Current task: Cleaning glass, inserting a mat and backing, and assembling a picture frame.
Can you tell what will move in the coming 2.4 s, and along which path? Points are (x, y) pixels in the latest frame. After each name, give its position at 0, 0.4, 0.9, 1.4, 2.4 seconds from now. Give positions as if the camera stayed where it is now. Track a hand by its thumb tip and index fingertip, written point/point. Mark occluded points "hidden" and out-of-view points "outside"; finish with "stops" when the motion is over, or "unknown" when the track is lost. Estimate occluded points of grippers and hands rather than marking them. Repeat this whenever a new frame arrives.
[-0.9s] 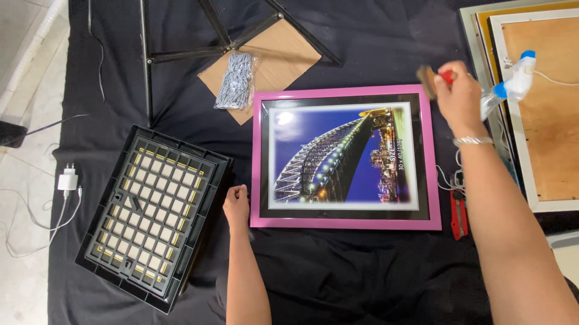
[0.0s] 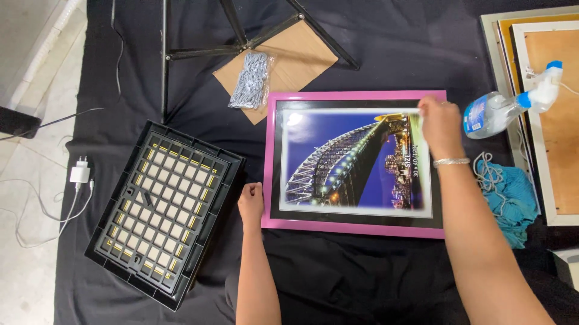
small brush with red handle: (423, 108) (286, 109) (289, 103) (283, 218) (287, 188)
left hand: (260, 185)/(259, 186) (259, 187)/(261, 187) (254, 185)/(258, 184) (237, 183)/(248, 186) (245, 185)/(253, 189)
right hand: (427, 111)/(421, 108) (286, 114)/(286, 114) (291, 104)/(290, 98) (287, 212)/(285, 208) (280, 188)/(285, 184)

